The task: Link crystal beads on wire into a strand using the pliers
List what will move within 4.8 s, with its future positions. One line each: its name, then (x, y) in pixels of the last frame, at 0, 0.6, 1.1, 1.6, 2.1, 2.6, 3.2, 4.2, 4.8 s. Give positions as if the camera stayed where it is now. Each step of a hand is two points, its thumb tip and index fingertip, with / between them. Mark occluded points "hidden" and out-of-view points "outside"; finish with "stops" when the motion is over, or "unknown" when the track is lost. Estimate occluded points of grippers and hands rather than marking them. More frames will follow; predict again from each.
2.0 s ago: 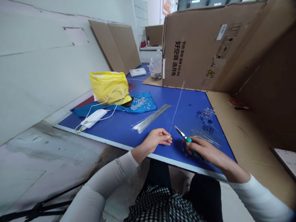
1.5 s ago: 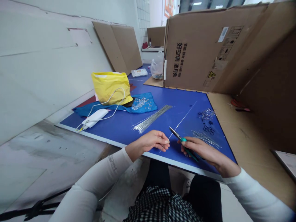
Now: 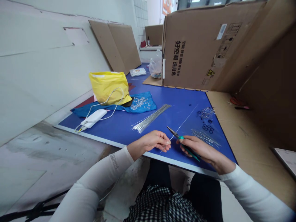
green-handled pliers: (180, 139) (179, 139) (180, 144) (180, 153) (181, 154) (184, 156) (196, 146) (190, 139) (183, 140)
small bunch of thin silver wires: (183, 123) (183, 124) (183, 123) (178, 126) (178, 126) (168, 118) (167, 129) (172, 125) (176, 130)
left hand: (173, 144)/(169, 143) (172, 144)/(168, 143) (171, 138)/(169, 137) (176, 139)/(174, 138) (178, 139)/(176, 139) (172, 131)/(170, 130) (170, 133)/(167, 131) (173, 138)/(169, 138) (173, 145)/(168, 144)
right hand: (178, 140)/(182, 148) (176, 141)/(181, 147) (179, 147)/(184, 153) (180, 158)/(184, 162) (181, 161)/(183, 164) (185, 163)/(185, 164) (196, 150)/(194, 154) (188, 143)/(188, 146) (182, 144)/(182, 148)

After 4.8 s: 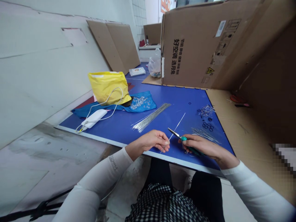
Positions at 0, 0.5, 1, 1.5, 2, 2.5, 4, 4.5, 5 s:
green-handled pliers: (183, 139) (183, 139) (181, 140) (181, 140) (181, 140) (179, 139) (182, 156) (195, 146) (195, 145)
small bunch of thin silver wires: (176, 129) (176, 131) (174, 135) (174, 136) (174, 137) (175, 133) (167, 126) (166, 132) (166, 132)
left hand: (172, 143)/(168, 143) (171, 146)/(169, 145) (171, 147)/(169, 146) (171, 147)/(169, 146) (171, 147)/(168, 146) (170, 146)/(166, 144) (170, 131)/(167, 130) (169, 134)/(166, 132) (168, 133)/(167, 132)
right hand: (182, 142)/(182, 146) (183, 142)/(182, 147) (180, 143)/(183, 148) (180, 142)/(181, 147) (179, 142)/(183, 147) (178, 142)/(181, 145) (183, 161)/(182, 163) (196, 151)/(195, 155) (195, 150)/(193, 154)

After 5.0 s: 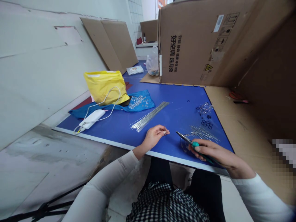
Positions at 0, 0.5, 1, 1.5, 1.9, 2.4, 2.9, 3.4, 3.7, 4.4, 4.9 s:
green-handled pliers: (194, 144) (193, 143) (193, 143) (192, 140) (192, 139) (185, 136) (182, 137) (180, 137) (180, 137) (177, 137) (174, 138)
small bunch of thin silver wires: (165, 131) (166, 131) (165, 130) (166, 128) (167, 128) (170, 137) (168, 142) (168, 142) (168, 142) (166, 139) (160, 137)
left hand: (167, 132)/(166, 131) (168, 132)/(168, 131) (167, 132)/(165, 131) (168, 130)/(167, 130) (170, 132)/(167, 132) (172, 142)/(170, 142) (171, 144)/(169, 144) (172, 144)/(170, 144) (171, 144)/(170, 144) (168, 145)/(165, 144) (162, 143)/(160, 143)
right hand: (194, 148)/(192, 152) (193, 147)/(192, 151) (193, 147)/(191, 151) (191, 144)/(191, 148) (191, 141)/(190, 146) (183, 138)/(186, 145) (180, 138)/(182, 146) (179, 138)/(182, 146) (178, 138)/(181, 144) (177, 137)/(177, 144) (172, 139)/(175, 148)

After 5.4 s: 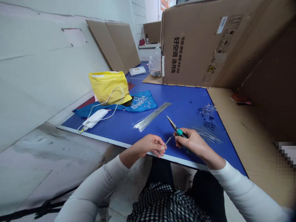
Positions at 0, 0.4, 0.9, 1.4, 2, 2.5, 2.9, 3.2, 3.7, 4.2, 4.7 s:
green-handled pliers: (179, 131) (179, 135) (181, 137) (207, 127) (247, 143) (248, 142) (220, 136) (190, 131) (165, 133) (173, 132) (173, 132)
small bunch of thin silver wires: (168, 141) (169, 143) (170, 144) (169, 135) (186, 127) (195, 125) (185, 117) (170, 114) (162, 118) (164, 124) (166, 127)
left hand: (167, 148)/(165, 148) (169, 150)/(167, 150) (169, 151)/(167, 150) (170, 141)/(167, 141) (188, 132)/(184, 132) (195, 128)/(196, 127) (186, 123)/(185, 122) (172, 119)/(170, 118) (163, 124)/(163, 124) (166, 129)/(165, 130) (167, 133)/(166, 135)
right hand: (175, 138)/(175, 137) (176, 139)/(177, 143) (175, 142)/(178, 146) (199, 129)/(200, 133) (248, 147)/(248, 150) (242, 143)/(247, 150) (214, 137)/(220, 140) (186, 134)/(192, 133) (162, 136)/(167, 133) (166, 125)/(164, 128) (165, 128)/(166, 131)

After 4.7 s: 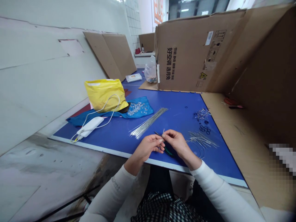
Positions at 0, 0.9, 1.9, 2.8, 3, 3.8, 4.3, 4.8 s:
small bunch of thin silver wires: (163, 134) (162, 130) (173, 137) (175, 137) (177, 137) (171, 122) (172, 126) (171, 125)
left hand: (164, 140)/(163, 141) (163, 135)/(163, 137) (174, 141)/(172, 143) (174, 141)/(173, 142) (176, 140)/(174, 142) (168, 124)/(170, 124) (168, 125)/(171, 126) (168, 126)/(171, 126)
right hand: (162, 135)/(163, 138) (202, 139)/(198, 135) (173, 137)/(174, 141) (176, 136)/(178, 141) (180, 135)/(179, 140) (209, 138)/(204, 135) (202, 142)/(199, 138) (194, 139)/(192, 142)

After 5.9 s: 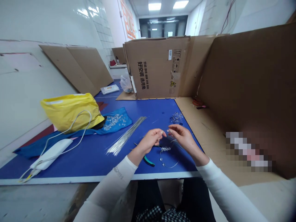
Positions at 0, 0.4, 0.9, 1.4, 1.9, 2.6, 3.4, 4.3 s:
wire loop with crystal beads: (166, 142) (161, 129) (160, 130) (158, 129) (151, 126) (144, 124) (143, 118) (151, 124)
tangled cluster of wire links and beads: (176, 118) (176, 118) (176, 117) (174, 113) (160, 124) (154, 123) (154, 117) (158, 125)
left hand: (165, 131)/(166, 137) (158, 121)/(159, 124) (154, 123)/(156, 126) (156, 125)/(158, 127) (156, 125)/(158, 125) (154, 125)/(155, 125) (155, 128)/(154, 124) (155, 126)/(155, 127)
right hand: (171, 130)/(169, 128) (182, 134)/(178, 134) (181, 118)/(179, 116) (178, 115)/(178, 117) (162, 127)/(164, 130) (160, 124)/(162, 127) (162, 125)/(161, 125) (164, 126)/(165, 126)

